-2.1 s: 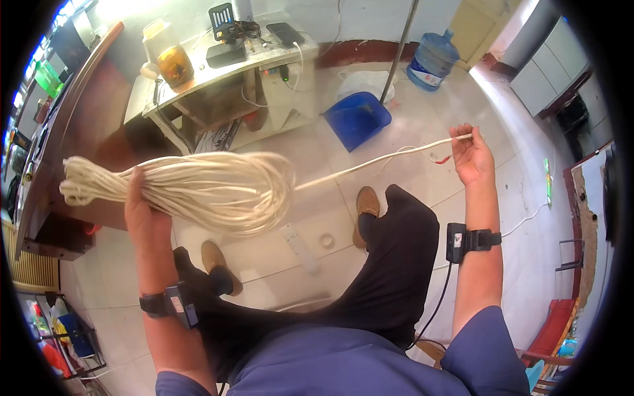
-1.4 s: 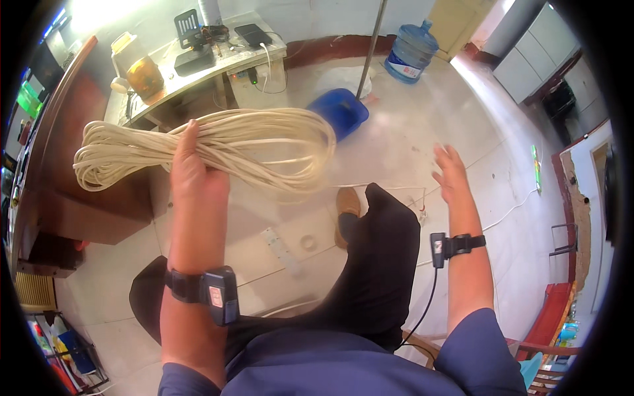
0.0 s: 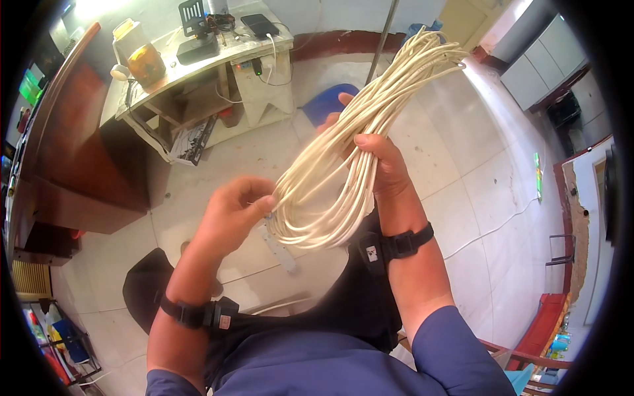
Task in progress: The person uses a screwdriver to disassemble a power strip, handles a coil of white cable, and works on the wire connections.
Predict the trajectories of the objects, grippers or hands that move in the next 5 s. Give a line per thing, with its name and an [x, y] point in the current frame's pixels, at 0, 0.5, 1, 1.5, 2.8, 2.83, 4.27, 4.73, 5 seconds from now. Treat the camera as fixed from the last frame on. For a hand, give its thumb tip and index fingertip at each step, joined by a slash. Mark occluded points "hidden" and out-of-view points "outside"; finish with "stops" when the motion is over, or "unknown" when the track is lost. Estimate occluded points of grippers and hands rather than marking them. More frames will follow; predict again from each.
coil of white cable: [359, 139] [351, 126] [408, 77] [471, 119] [324, 158] [325, 157] [366, 156] [354, 156] [349, 155]
left hand: [273, 200]/[273, 188] [241, 193]/[240, 190] [70, 187]/[77, 179] [128, 191]/[138, 191] [218, 213]/[219, 224] [219, 215]/[219, 226] [218, 211]/[227, 213] [219, 211]/[221, 208] [207, 204]/[213, 207]
right hand: [362, 134]/[341, 97] [341, 139]/[328, 109] [389, 110]/[390, 94] [474, 151]/[483, 139] [225, 216]/[232, 220] [227, 218]/[234, 221] [237, 210]/[244, 217] [234, 208]/[239, 219] [230, 211]/[235, 219]

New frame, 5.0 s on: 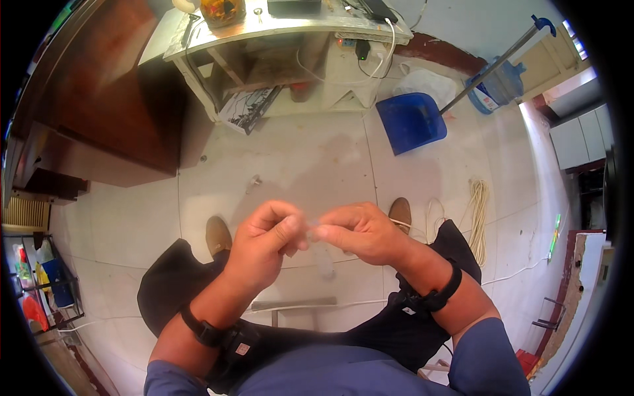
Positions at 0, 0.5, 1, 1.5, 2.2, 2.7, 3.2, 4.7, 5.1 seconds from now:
left hand: [291, 214]/[298, 220] [299, 222]/[302, 209] [299, 223]/[303, 220] [306, 225]/[308, 223] [324, 236]/[314, 242] [333, 235]/[318, 242] [304, 217]/[302, 227] [298, 204]/[305, 224] [204, 160]/[213, 159]
right hand: [321, 231]/[318, 237] [326, 226]/[323, 236] [324, 225]/[322, 235] [325, 218]/[319, 231] [325, 222]/[323, 226] [325, 208]/[321, 213] [318, 220]/[317, 229] [320, 203]/[316, 205] [336, 194]/[331, 197]

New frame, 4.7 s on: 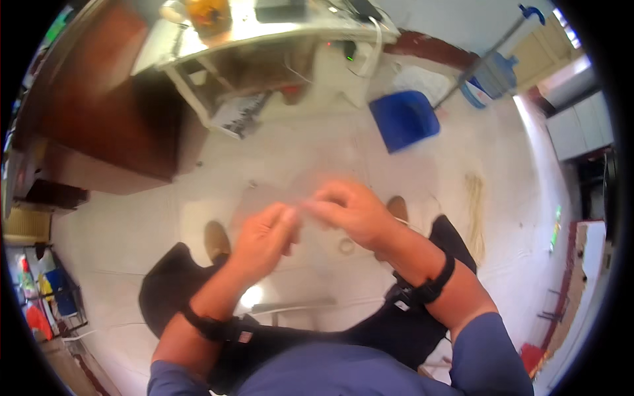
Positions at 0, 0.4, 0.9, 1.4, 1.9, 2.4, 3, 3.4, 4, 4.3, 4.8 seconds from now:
coil of white cable: [475, 216] [483, 221] [482, 223] [483, 225] [484, 229] [478, 211] [478, 221] stops
white power strip: [322, 255] [322, 255] [322, 255] [322, 255] [322, 255] [322, 255] [322, 255] [313, 235] [318, 202] [334, 199] [328, 198]
yellow and black screwdriver: hidden hidden hidden hidden [24, 226] [162, 197] [166, 194] [173, 190] [280, 228] [289, 211] [280, 191]
left hand: [293, 207]/[301, 226] [201, 167]/[210, 165] unknown
right hand: [315, 205]/[311, 207] [331, 196]/[326, 199] [325, 192]/[322, 193] [330, 192]/[326, 192] [332, 192]/[327, 193] [338, 206]/[340, 203] [310, 250]/[326, 239] [309, 245]/[322, 233] [319, 169]/[321, 167] [367, 151]/[348, 170] [343, 153]/[324, 155]

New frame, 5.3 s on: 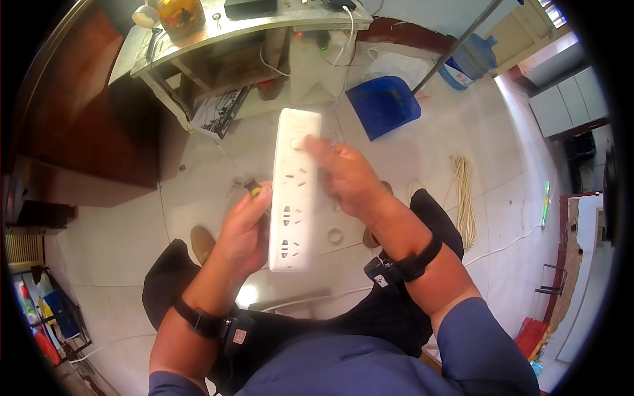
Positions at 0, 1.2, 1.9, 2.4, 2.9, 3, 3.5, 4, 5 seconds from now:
white power strip: [294, 190] [294, 190] [291, 192] [287, 190] [299, 195] [301, 198] [318, 196] stops
yellow and black screwdriver: [251, 185] [250, 183] [248, 185] [246, 187] [289, 206] [293, 209] [245, 182] [237, 189] [236, 190]
left hand: [264, 184]/[287, 177] [264, 185]/[289, 175] [262, 186]/[286, 177] [260, 182]/[278, 170] [300, 212]/[284, 185] [303, 216]/[287, 188] [241, 206]/[226, 192] [227, 212]/[219, 197] [228, 208]/[215, 194]
right hand: [309, 139]/[293, 153] [316, 129]/[295, 148] [313, 133]/[295, 152] [310, 137]/[292, 150] [305, 156]/[290, 158] [298, 164]/[292, 160] [324, 134]/[284, 151] [321, 136]/[280, 156] [309, 147]/[283, 163]

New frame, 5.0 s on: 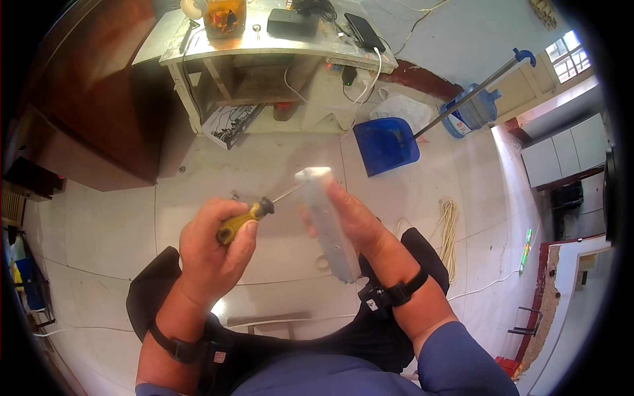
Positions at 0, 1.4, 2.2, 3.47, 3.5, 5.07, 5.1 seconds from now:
white power strip: [328, 226] [331, 226] [332, 228] [329, 228] [330, 229] [315, 260] [315, 260]
left hand: [250, 222]/[242, 206] [248, 220]/[241, 206] [253, 212]/[243, 193] [246, 209]/[234, 186] [246, 209]/[233, 185] [274, 204]/[267, 182] [275, 204]/[268, 181]
right hand: [332, 178]/[300, 187] [332, 176]/[309, 202] [326, 187]/[312, 196] [317, 190]/[306, 197] [318, 190]/[307, 197] [310, 206]/[290, 219] [309, 207]/[291, 218]

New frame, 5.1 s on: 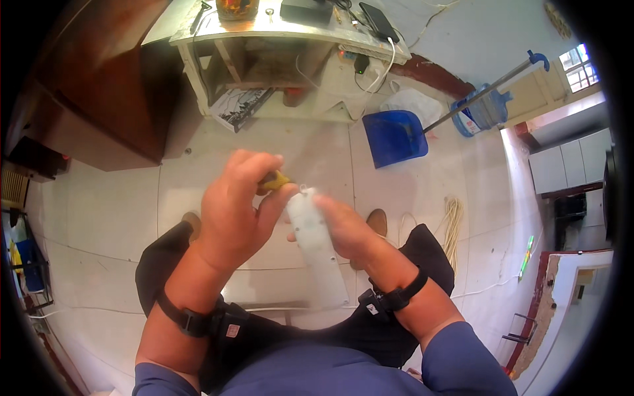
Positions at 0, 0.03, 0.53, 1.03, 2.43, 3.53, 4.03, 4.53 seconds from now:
yellow and black screwdriver: [279, 181] [280, 182] [288, 186] [291, 193] [288, 189] [274, 205] [282, 214] [289, 207]
left hand: [280, 185]/[273, 161] [280, 186]/[274, 161] [288, 196]/[295, 154] [286, 196]/[300, 161] [280, 199]/[295, 161] [266, 211]/[266, 180] [276, 215]/[292, 180] [290, 212]/[300, 173]
right hand: [315, 192]/[295, 204] [314, 193]/[295, 203] [306, 204]/[296, 211] [303, 208]/[297, 215] [306, 203]/[301, 207] [299, 212]/[293, 214] stops

